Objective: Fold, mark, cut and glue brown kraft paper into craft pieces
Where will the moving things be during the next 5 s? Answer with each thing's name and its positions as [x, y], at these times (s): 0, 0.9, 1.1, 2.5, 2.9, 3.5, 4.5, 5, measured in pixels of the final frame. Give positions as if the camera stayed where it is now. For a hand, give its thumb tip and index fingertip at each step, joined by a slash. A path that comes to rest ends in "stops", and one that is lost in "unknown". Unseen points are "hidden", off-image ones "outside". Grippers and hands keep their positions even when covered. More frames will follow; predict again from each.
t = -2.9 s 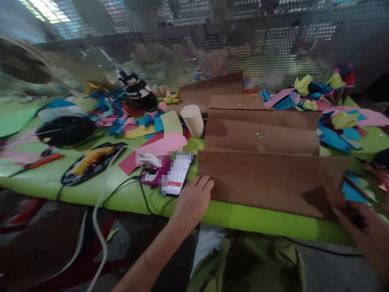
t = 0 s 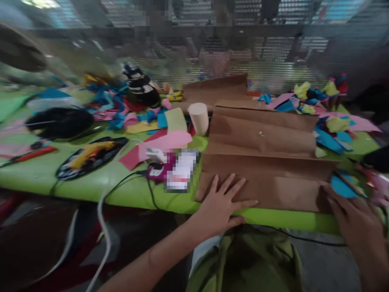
large creased brown kraft paper sheet: [265, 161] [254, 158] [255, 155] [272, 164] [266, 160] [252, 158] [265, 133] [251, 112]
left hand: [248, 222]/[259, 201] [246, 220]/[259, 201] [245, 217]/[258, 201] [233, 225]/[229, 195] [248, 225]/[247, 195] [269, 221]/[281, 204] [240, 130]/[233, 129] [227, 116]/[219, 113]
right hand: [335, 201]/[329, 186] [281, 229]/[281, 203] [312, 229]/[315, 204] unknown

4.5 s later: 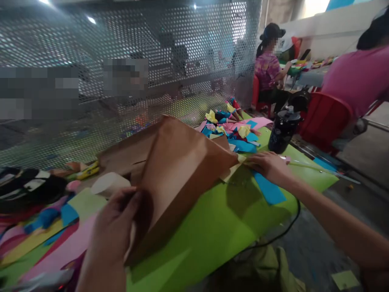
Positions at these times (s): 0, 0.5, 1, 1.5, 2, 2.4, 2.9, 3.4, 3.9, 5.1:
large creased brown kraft paper sheet: [179, 174] [147, 169] [179, 177] [189, 199] [188, 201] [188, 197] [187, 196] [188, 196] stops
blue utility knife: hidden [242, 143] [241, 143] [263, 149] [283, 173] [302, 200] [305, 213] [304, 215] [304, 214] [289, 228]
left hand: [142, 192]/[141, 191] [104, 198]/[98, 196] [137, 198]/[137, 197] [199, 221]/[207, 210] [230, 237]/[230, 210] [233, 218]/[226, 199] [241, 218]/[245, 200] stops
right hand: [251, 165]/[246, 162] [235, 154]/[235, 150] [249, 141]/[247, 138] [276, 153]/[270, 147] [287, 180]/[284, 169] [305, 211]/[303, 201] [312, 225]/[301, 206] [310, 224]/[297, 207] [310, 222]/[297, 206] [294, 239]/[281, 220]

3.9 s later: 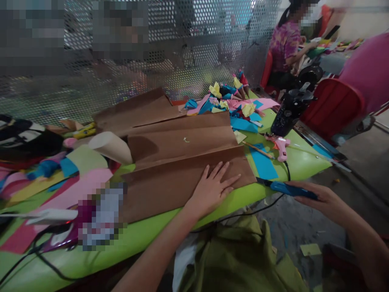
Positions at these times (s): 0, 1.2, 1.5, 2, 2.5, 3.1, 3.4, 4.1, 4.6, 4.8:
large creased brown kraft paper sheet: [185, 162] [186, 161] [187, 161] [192, 163] stops
blue utility knife: [292, 191] [276, 200] [265, 202] [269, 199] [264, 205] [251, 212] [251, 212] [239, 221] [229, 222] [231, 221]
right hand: [295, 197]/[286, 184] [279, 208]/[270, 193] [268, 211]/[259, 196] [273, 208]/[264, 192] [268, 214]/[259, 197] [253, 220]/[246, 204] [255, 219]/[246, 203] [241, 230]/[235, 212] [233, 229]/[226, 212] [235, 231]/[229, 212]

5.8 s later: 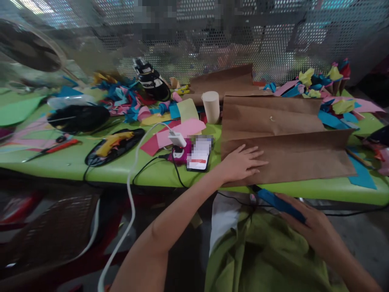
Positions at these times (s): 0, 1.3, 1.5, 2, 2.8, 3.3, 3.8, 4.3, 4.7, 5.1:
large creased brown kraft paper sheet: [277, 138] [270, 139] [271, 136] [269, 133] [285, 80] [235, 23] [235, 58] [234, 83] stops
brown kraft paper strip: hidden hidden hidden hidden [265, 167] [269, 168] [273, 168] [277, 169] [275, 179] [278, 166]
blue utility knife: [280, 205] [289, 210] [362, 199] [365, 167] [358, 167] stops
left hand: [260, 172]/[268, 163] [259, 171]/[265, 158] [257, 162]/[264, 145] [254, 138]/[262, 117] [263, 68]/[259, 71] [221, 49]/[220, 48] unknown
right hand: [283, 212]/[275, 196] [298, 223]/[288, 202] [362, 211]/[357, 191] [372, 175]/[375, 162] [315, 187]/[309, 177] unknown

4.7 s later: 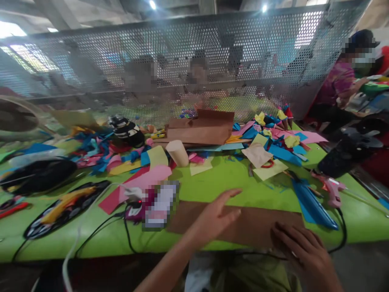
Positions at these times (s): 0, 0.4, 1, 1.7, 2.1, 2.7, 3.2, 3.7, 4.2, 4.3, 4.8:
brown kraft paper strip: [240, 225] [239, 210] [244, 227] [244, 236] [222, 209] [216, 205] stops
left hand: [239, 211]/[241, 190] [245, 237]/[256, 219] [223, 223]/[245, 216] [225, 243]/[237, 226] [228, 256]/[228, 234] [220, 262]/[219, 241] [217, 261]/[220, 233] [218, 263]/[221, 234] [216, 253]/[220, 236] [216, 251]/[219, 233] [216, 223]/[217, 221]
right hand: [286, 246]/[276, 231] [288, 241]/[278, 228] [308, 235]/[296, 219] [260, 236]/[252, 230] unknown

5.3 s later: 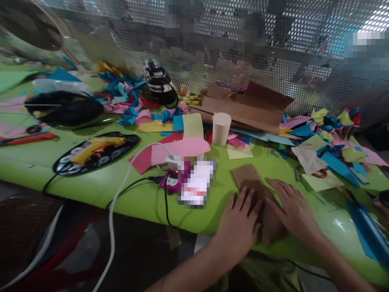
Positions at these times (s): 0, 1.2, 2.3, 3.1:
brown kraft paper strip: [260, 201] [257, 198] [271, 225] [258, 205]
left hand: [262, 222]/[263, 200] [268, 238]/[263, 200] [253, 234]/[270, 227] [243, 221]/[245, 196]
right hand: [268, 197]/[265, 181] [276, 225]/[270, 202] [293, 256]/[283, 235] [268, 206]/[268, 194]

